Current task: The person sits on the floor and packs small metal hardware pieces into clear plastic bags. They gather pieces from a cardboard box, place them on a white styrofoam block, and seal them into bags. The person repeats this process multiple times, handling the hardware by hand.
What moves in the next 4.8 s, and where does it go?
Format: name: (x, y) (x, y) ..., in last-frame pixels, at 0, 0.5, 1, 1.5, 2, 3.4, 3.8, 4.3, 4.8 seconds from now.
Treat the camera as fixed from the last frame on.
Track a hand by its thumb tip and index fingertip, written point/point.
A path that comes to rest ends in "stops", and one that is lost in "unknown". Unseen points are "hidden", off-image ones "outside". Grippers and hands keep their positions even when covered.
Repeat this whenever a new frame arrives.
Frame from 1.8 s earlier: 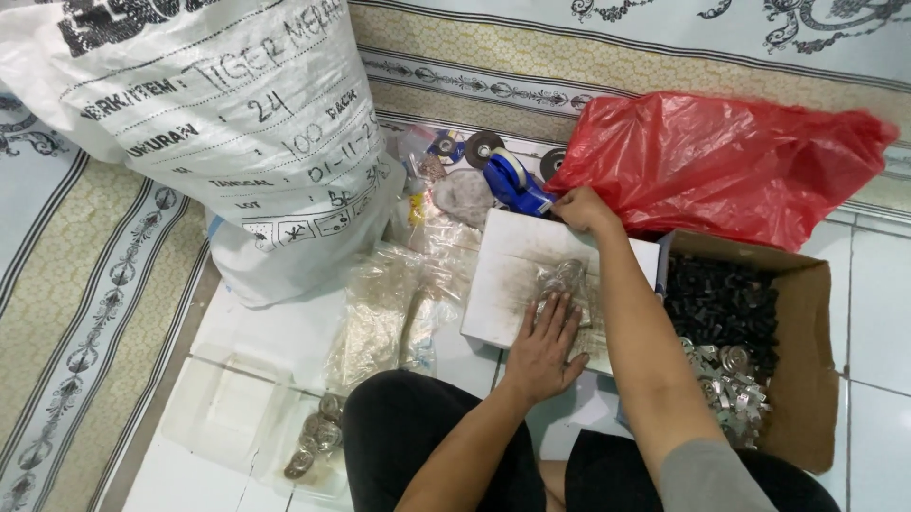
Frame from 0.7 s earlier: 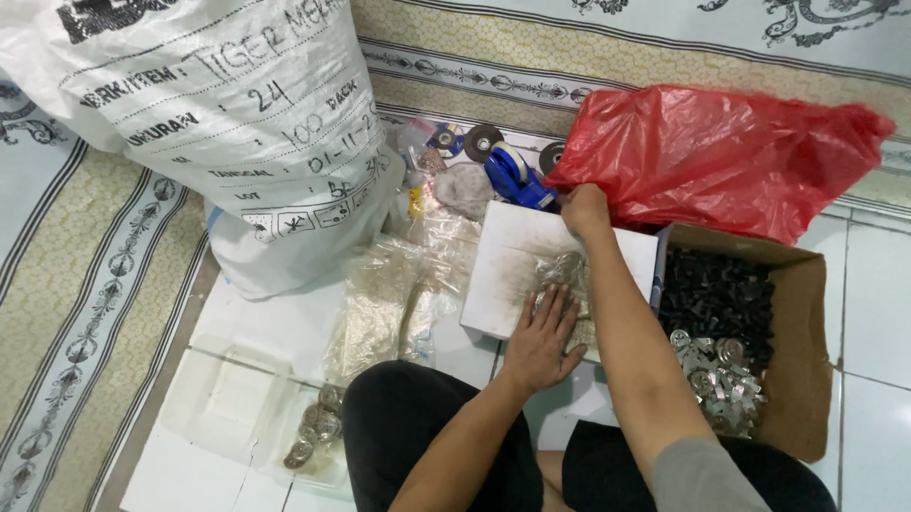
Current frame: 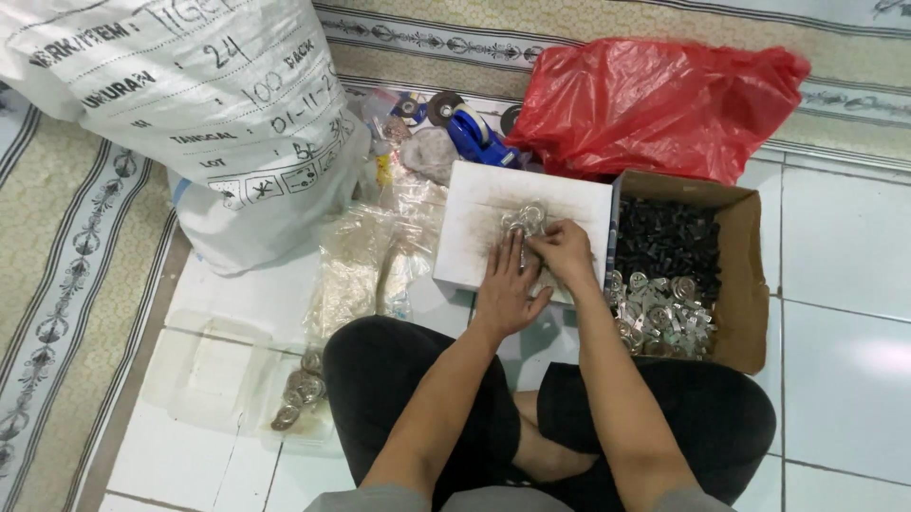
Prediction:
clear plastic bag of metal pieces: (524, 229) (521, 231) (527, 238) (544, 247) (543, 288) (541, 270) (540, 273) (537, 262) (530, 271)
left hand: (555, 288)/(540, 254) (553, 290)/(542, 253) (524, 262)/(526, 242) (522, 220)/(520, 215) (547, 260)/(523, 258) (535, 279)/(535, 241) (541, 284)/(535, 242) (512, 250)/(499, 242) (513, 258)/(486, 247)
right hand: (525, 241)/(543, 231) (519, 240)/(545, 239) (572, 251)/(578, 245) (578, 236)/(567, 238) (549, 256)/(553, 256) (538, 286)/(546, 245) (524, 289)/(542, 247) (557, 256)/(567, 254) (561, 252)/(569, 240)

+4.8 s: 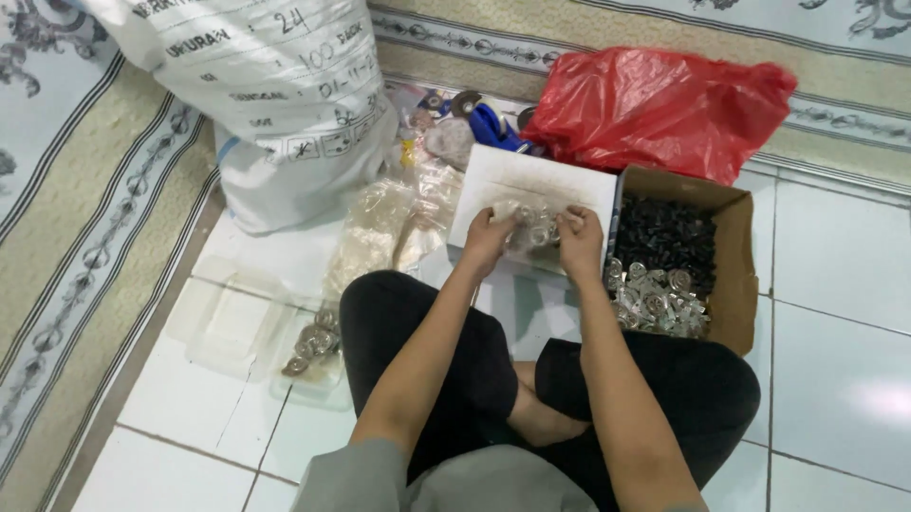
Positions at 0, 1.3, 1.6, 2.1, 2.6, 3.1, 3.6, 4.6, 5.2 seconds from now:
clear plastic bag of metal pieces: (534, 228) (303, 334) (313, 330) (325, 348) stops
bunch of round silver metal pieces: hidden hidden hidden hidden hidden hidden (657, 280) (614, 263) (625, 247)
left hand: (519, 215)/(494, 211) (317, 335)/(284, 319) (337, 327)/(318, 317) (511, 243)/(503, 221) (601, 266)/(610, 256) (615, 294)/(615, 298) (651, 287)/(653, 277) (617, 259)/(617, 251) (631, 246)/(622, 235)
right hand: (563, 217)/(571, 209) (312, 267)/(309, 247) (460, 246)/(463, 228) (673, 296)/(686, 289) (654, 303)/(670, 301) (670, 289)/(674, 297) (673, 276)/(674, 283) (630, 303)/(637, 303) (666, 242)/(655, 243)

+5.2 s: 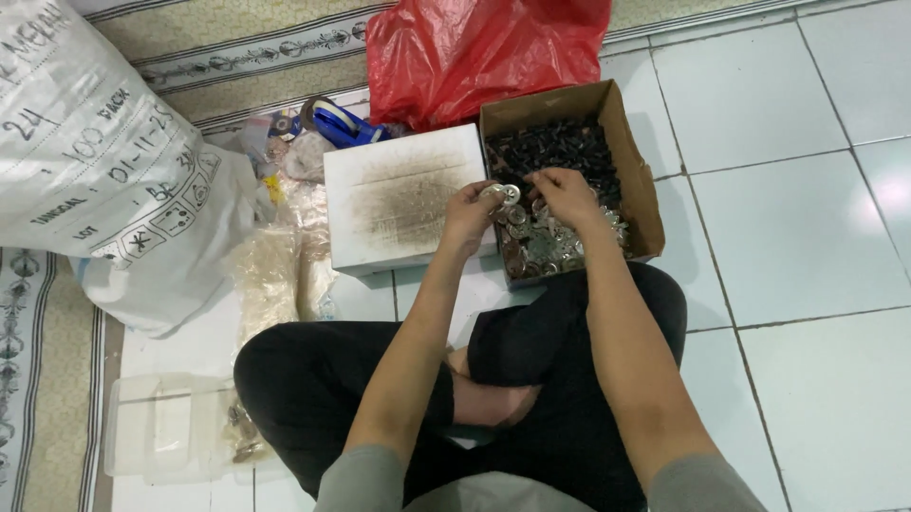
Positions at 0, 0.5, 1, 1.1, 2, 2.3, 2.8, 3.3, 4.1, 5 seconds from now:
bunch of round silver metal pieces: (503, 195) (500, 199) (504, 187) (507, 190) (527, 199) (525, 198) (530, 203) (531, 193) (525, 192) (428, 198)
left hand: (505, 192)/(498, 184) (503, 195)/(498, 184) (507, 187)/(505, 171) (507, 189)/(509, 173) (530, 195)/(530, 188) (530, 196)/(530, 192) (533, 202)/(536, 194) (532, 186)/(533, 183) (515, 187)/(514, 187) (391, 206)/(384, 177)
right hand: (535, 174)/(532, 178) (526, 217)/(516, 210) (540, 213)/(551, 206) (541, 206)/(550, 204) (538, 202)/(546, 191) (549, 200)/(550, 192) (557, 198)/(565, 194) (545, 205)/(548, 203) (549, 193)/(550, 188) (444, 188)/(441, 172)

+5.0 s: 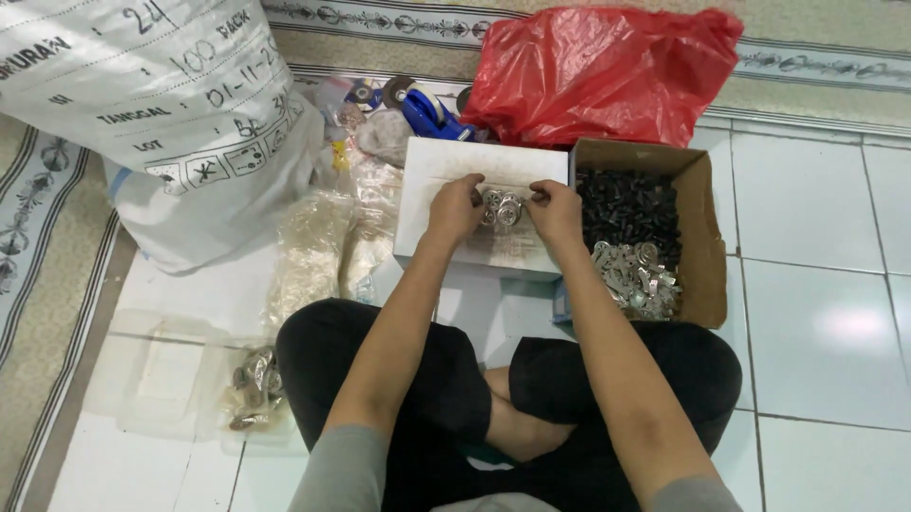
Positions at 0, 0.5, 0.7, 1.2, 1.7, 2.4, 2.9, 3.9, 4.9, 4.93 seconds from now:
small bunch of round silver metal pieces: hidden hidden hidden hidden hidden hidden (667, 241) (651, 238) (510, 201) (510, 201)
left hand: (478, 208)/(479, 177) (498, 226)/(508, 207) (499, 225)/(502, 200) (516, 221)/(515, 188) (536, 222)/(528, 187) (628, 244)/(628, 236) (650, 236)/(635, 224) (641, 232)/(635, 229) (478, 210)/(475, 184) (483, 212)/(482, 188)
right hand: (530, 205)/(531, 188) (510, 237)/(509, 216) (520, 229)/(521, 210) (531, 190)/(532, 190) (625, 238)/(625, 239) (641, 250)/(643, 235) (667, 240)/(670, 248) (659, 244)/(661, 236) (569, 191)/(566, 173) (581, 195)/(581, 179)

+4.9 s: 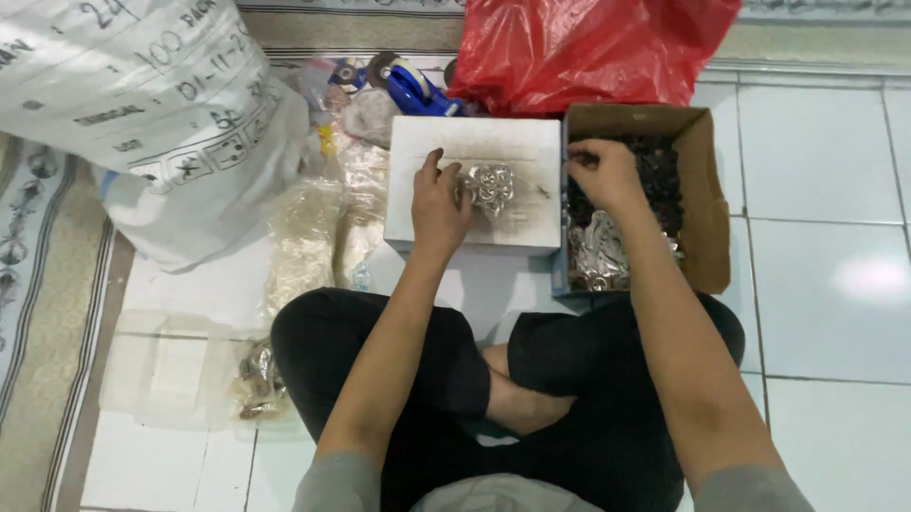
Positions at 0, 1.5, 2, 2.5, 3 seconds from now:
few round silver metal pieces: hidden hidden hidden (624, 214) (670, 192)
left hand: (464, 194)/(461, 169) (550, 262)/(570, 254) (550, 261)/(570, 254) (579, 201)/(587, 199) (563, 197)/(563, 203)
right hand: (568, 169)/(567, 152) (574, 225)/(570, 215) (576, 227)/(570, 214) (615, 225)/(612, 218) (658, 190)/(665, 189)

